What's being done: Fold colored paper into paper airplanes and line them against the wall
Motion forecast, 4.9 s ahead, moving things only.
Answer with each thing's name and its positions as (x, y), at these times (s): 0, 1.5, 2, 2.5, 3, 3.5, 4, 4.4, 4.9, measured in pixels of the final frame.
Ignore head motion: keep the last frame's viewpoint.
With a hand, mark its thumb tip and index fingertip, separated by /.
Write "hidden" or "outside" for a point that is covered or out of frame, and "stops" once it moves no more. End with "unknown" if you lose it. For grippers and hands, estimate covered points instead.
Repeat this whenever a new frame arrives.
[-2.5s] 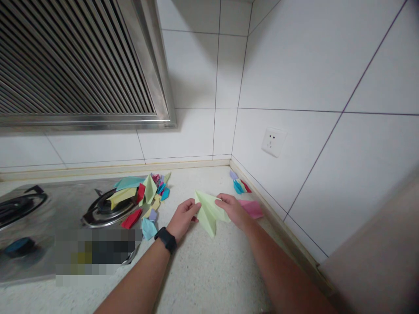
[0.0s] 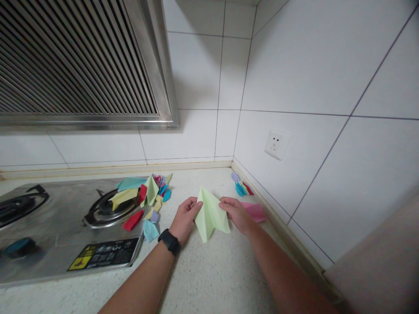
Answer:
right hand: (219, 204)/(222, 211) (213, 212)/(213, 217) (215, 209)/(214, 214) (222, 202)/(221, 206) (221, 202)/(221, 207) (212, 211)/(209, 214) unknown

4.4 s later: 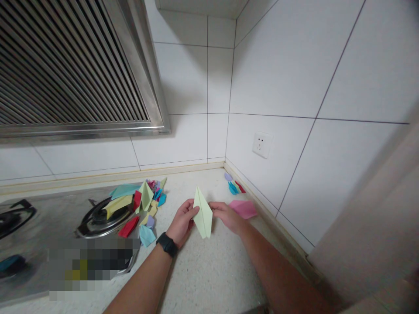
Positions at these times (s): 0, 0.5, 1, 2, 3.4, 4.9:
light green paper airplane: (202, 214) (205, 211) (206, 214) (208, 209) (206, 209) (229, 191)
left hand: (200, 206)/(202, 203) (198, 206)/(199, 203) (199, 208)/(199, 203) (202, 209)/(203, 209) (203, 210)/(205, 210) (206, 214)/(209, 214)
right hand: (209, 213)/(204, 214) (211, 212)/(210, 211) (214, 212)/(215, 210) (215, 208)/(216, 207) (212, 211)/(214, 209) (234, 194)/(234, 190)

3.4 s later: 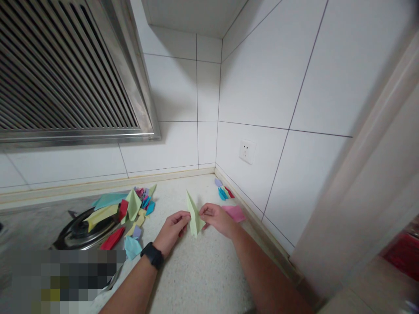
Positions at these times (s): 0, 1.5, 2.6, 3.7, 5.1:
light green paper airplane: (194, 216) (216, 197) (201, 225) (202, 226) (199, 216)
right hand: (200, 218)/(202, 216) (222, 200)/(222, 196) (209, 211)/(203, 214) (213, 204)/(204, 218) (202, 215)/(200, 213)

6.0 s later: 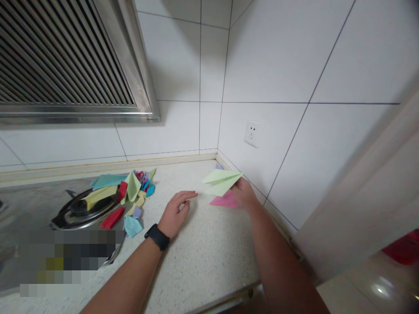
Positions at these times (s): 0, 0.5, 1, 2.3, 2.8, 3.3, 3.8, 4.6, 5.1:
light green paper airplane: (222, 181) (226, 186) (224, 199) (224, 201) (223, 199) (226, 198) (230, 197) stops
left hand: (189, 202)/(198, 196) (188, 201)/(197, 198) (188, 202)/(197, 199) (190, 205)/(198, 204) (190, 205)/(198, 205) (188, 212)/(196, 212) (182, 217)/(188, 212) (152, 190)/(153, 180) (147, 183)/(148, 175)
right hand: (227, 183)/(222, 178) (235, 181)/(229, 182) (228, 191)/(227, 194) (231, 197)/(227, 197) (232, 197)/(228, 197) (215, 196)/(212, 197) (196, 205)/(195, 207) (183, 203)/(181, 205) (183, 202)/(182, 204)

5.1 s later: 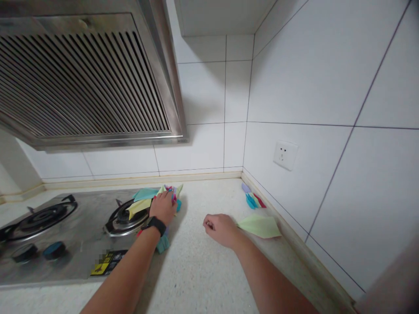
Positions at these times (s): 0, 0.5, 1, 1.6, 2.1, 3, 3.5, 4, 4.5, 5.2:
small blue folded paper: hidden (196, 216) (203, 215) (204, 215) (202, 220) (208, 219) (209, 222) (210, 220) (211, 218) (205, 220)
left hand: (176, 199)/(176, 192) (197, 216)/(195, 204) (202, 220)/(201, 211) (203, 220)/(202, 216) (200, 219)/(198, 219) (202, 222)/(204, 227) (203, 223)/(205, 227) (203, 224)/(204, 229) (204, 223)/(205, 225) (203, 221)/(205, 218)
right hand: (208, 224)/(206, 226) (204, 217)/(202, 218) (207, 217)/(207, 219) (207, 217)/(207, 212) (205, 220)/(205, 219) (206, 222)/(206, 224) (209, 223)/(208, 224) (212, 223)/(209, 223) (212, 219)/(210, 218) (210, 221)/(209, 222)

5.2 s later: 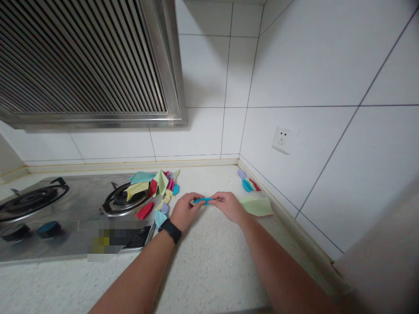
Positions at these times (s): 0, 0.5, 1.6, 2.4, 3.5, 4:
left hand: (204, 201)/(205, 199) (203, 201)/(202, 202) (208, 208)/(207, 207) (208, 208)/(208, 208) (205, 202)/(205, 205) (205, 199)/(205, 198)
right hand: (210, 201)/(209, 202) (208, 201)/(210, 202) (209, 209)/(212, 210) (209, 203)/(210, 207) (214, 194)/(214, 198) (212, 198)/(212, 201)

